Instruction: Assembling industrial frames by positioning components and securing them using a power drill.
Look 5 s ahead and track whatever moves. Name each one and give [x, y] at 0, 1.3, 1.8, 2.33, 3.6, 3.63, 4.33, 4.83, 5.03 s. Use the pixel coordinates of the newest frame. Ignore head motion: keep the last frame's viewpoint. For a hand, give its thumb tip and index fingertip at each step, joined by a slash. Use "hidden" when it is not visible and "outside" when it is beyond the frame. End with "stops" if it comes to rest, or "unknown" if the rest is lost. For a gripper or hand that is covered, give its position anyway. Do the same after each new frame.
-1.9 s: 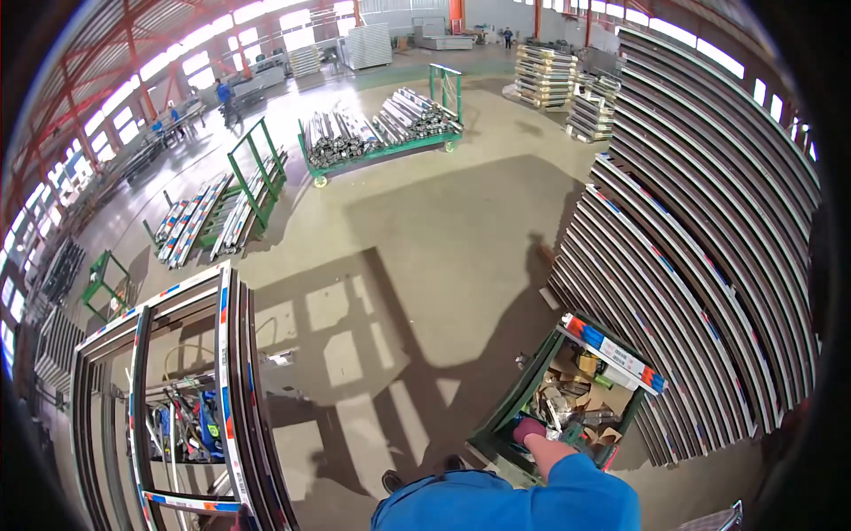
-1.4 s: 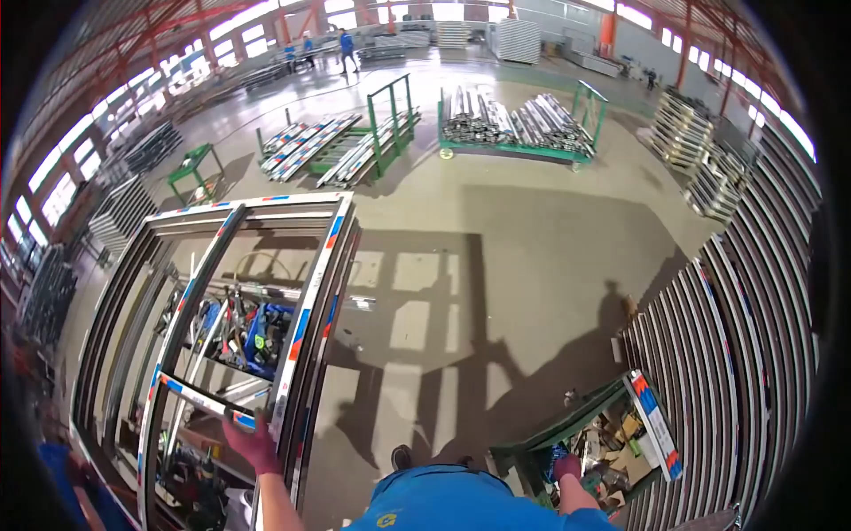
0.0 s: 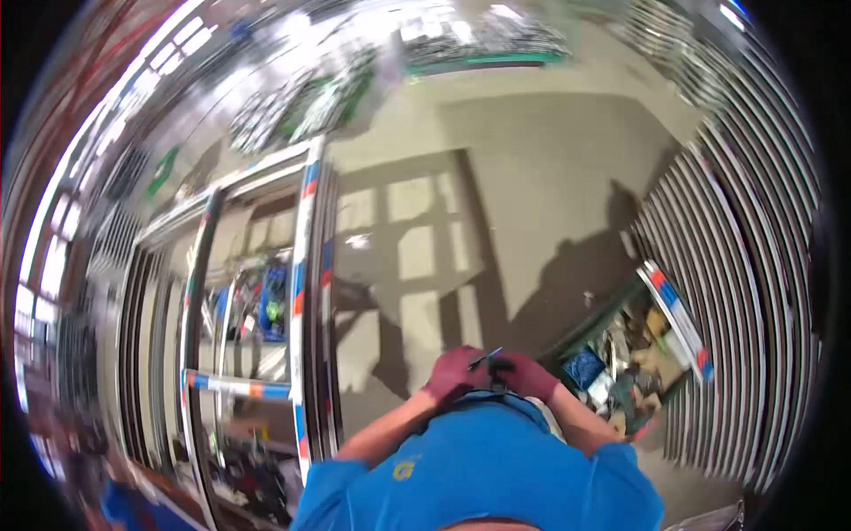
green cordless drill: [622, 396] [601, 417] [632, 386] [467, 386] [436, 381] [434, 383] [401, 401] [397, 406] [396, 410]
blue screw: [484, 357] [498, 375] [467, 343] [372, 330] [339, 369] [338, 374] [316, 396] stops
left hand: [487, 365]/[483, 360] [496, 375]/[491, 379] [473, 347]/[478, 350] [381, 333]/[386, 332] [294, 418]/[284, 407] [288, 419]/[280, 411] [289, 397]/[296, 401] [283, 398]/[289, 399] [282, 393]/[292, 398]
right hand: [498, 372]/[493, 366] [610, 410]/[628, 396] [624, 398]/[633, 388] [464, 407]/[458, 371] [441, 396]/[432, 385] [440, 397]/[429, 386] [400, 413]/[386, 392] [398, 417]/[382, 394] [396, 421]/[382, 396]

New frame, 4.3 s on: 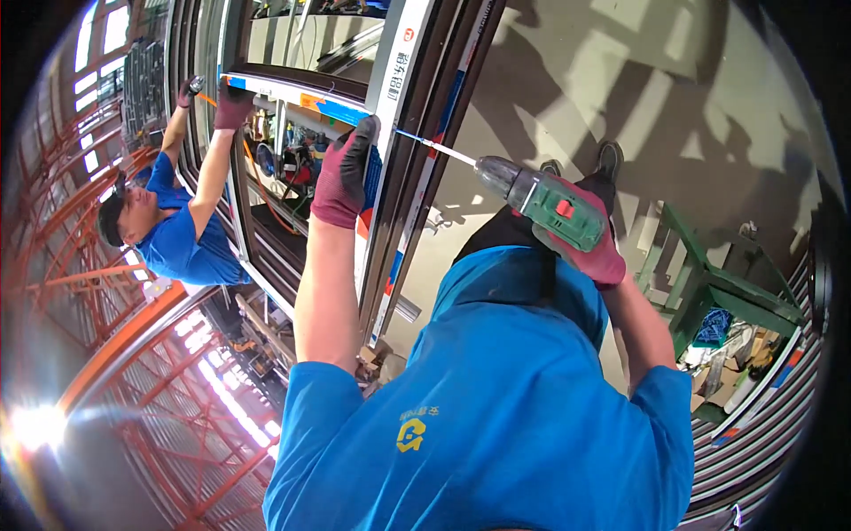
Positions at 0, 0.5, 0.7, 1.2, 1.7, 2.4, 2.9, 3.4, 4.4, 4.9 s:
green cordless drill: [548, 203] [541, 210] [536, 213] [530, 222] [517, 218] [505, 209] [541, 227] [533, 263] [558, 203] [566, 190]
blue screw: [412, 137] [409, 135] [408, 139] [404, 140] [399, 137] [393, 140] hidden hidden hidden hidden
blue screw: hidden hidden hidden hidden hidden hidden hidden [405, 177] [427, 123] [435, 124]
left hand: [365, 122]/[378, 124] [355, 120]/[368, 117] [354, 113]/[371, 119] [352, 118]/[370, 118] [360, 122]/[374, 130] [358, 133]/[372, 140] [318, 148]/[327, 131] [380, 175]/[386, 147] [456, 148]/[454, 117] [448, 154]/[437, 115]
right hand: [540, 235]/[538, 184] [533, 240]/[531, 188] [527, 242]/[528, 188] [525, 249]/[522, 191] [512, 244]/[506, 178] [507, 224]/[495, 171] [532, 246]/[535, 185] [517, 290]/[523, 229] [544, 236]/[551, 203] [557, 218]/[557, 190]

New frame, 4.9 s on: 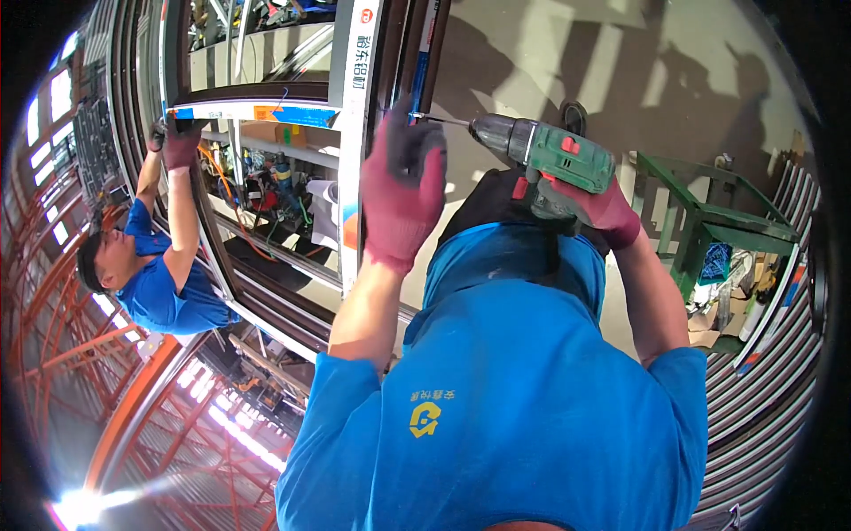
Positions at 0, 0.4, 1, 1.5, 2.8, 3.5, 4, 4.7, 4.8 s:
green cordless drill: [553, 155] [543, 159] [529, 167] [512, 157] [714, 326] hidden hidden hidden hidden
blue screw: [403, 113] [395, 114] [391, 118] [381, 116] hidden hidden hidden hidden hidden
left hand: [426, 140]/[407, 100] [343, 55]/[332, 59] [346, 65]/[334, 60] [341, 67]/[335, 63] [350, 43]/[365, 52] [376, 34]/[371, 39] [405, 53]/[386, 50] outside outside
right hand: [550, 186]/[544, 157] [537, 192]/[526, 155] [527, 187]/[511, 140] [511, 173]/[498, 134] [703, 328]/[716, 318] outside outside outside outside

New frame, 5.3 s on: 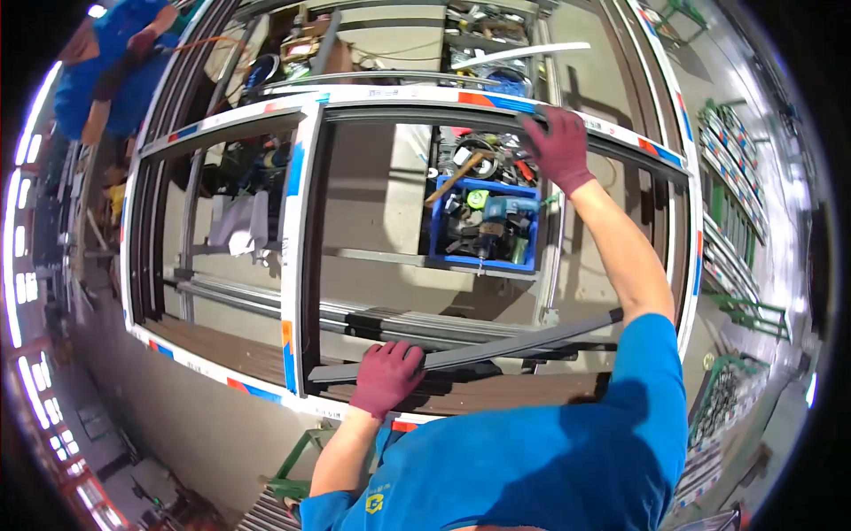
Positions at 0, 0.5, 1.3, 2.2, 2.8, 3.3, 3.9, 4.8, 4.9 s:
large aluminium window frame: [406, 97] [406, 97] [406, 97] [406, 97] [406, 97] [406, 97] [406, 97] [511, 108] [532, 118]
long dark grey strip: [472, 353] [485, 337] [482, 358] [545, 280] [407, 241] [403, 230] [421, 252] stops
long dark grey strip: [492, 122] [502, 128] [483, 369] [545, 282] [402, 238] [401, 223] [421, 242] stops
left hand: [420, 372]/[415, 356] [423, 367]/[417, 347] [406, 341]/[407, 319] [409, 363]/[406, 326] [364, 391]/[348, 370] [351, 399]/[338, 374] [354, 367]/[341, 355] [650, 351]/[637, 326] [649, 357]/[640, 338]
right hand: [529, 145]/[521, 119] [520, 151]/[508, 138] [507, 383]/[494, 329] [617, 334]/[626, 305] [431, 256]/[439, 238] [391, 226]/[390, 209] [516, 296]/[517, 258] [646, 407]/[650, 391] [650, 398]/[652, 381]

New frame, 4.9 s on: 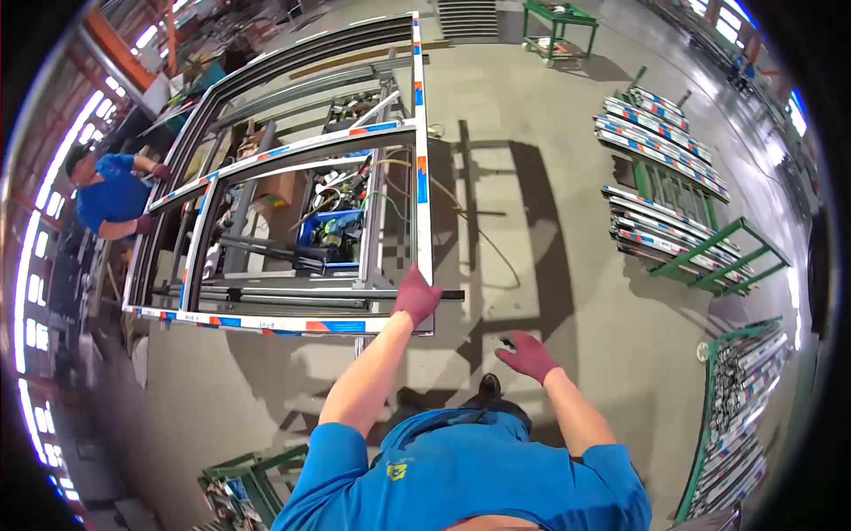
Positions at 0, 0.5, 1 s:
large aluminium window frame: [282, 151] [274, 175] [260, 191]
left hand: [436, 288]/[420, 272] [403, 370]/[388, 341] [403, 390]/[385, 359]
right hand: [499, 355]/[505, 339] [440, 202]/[419, 168] [432, 192]/[408, 188]

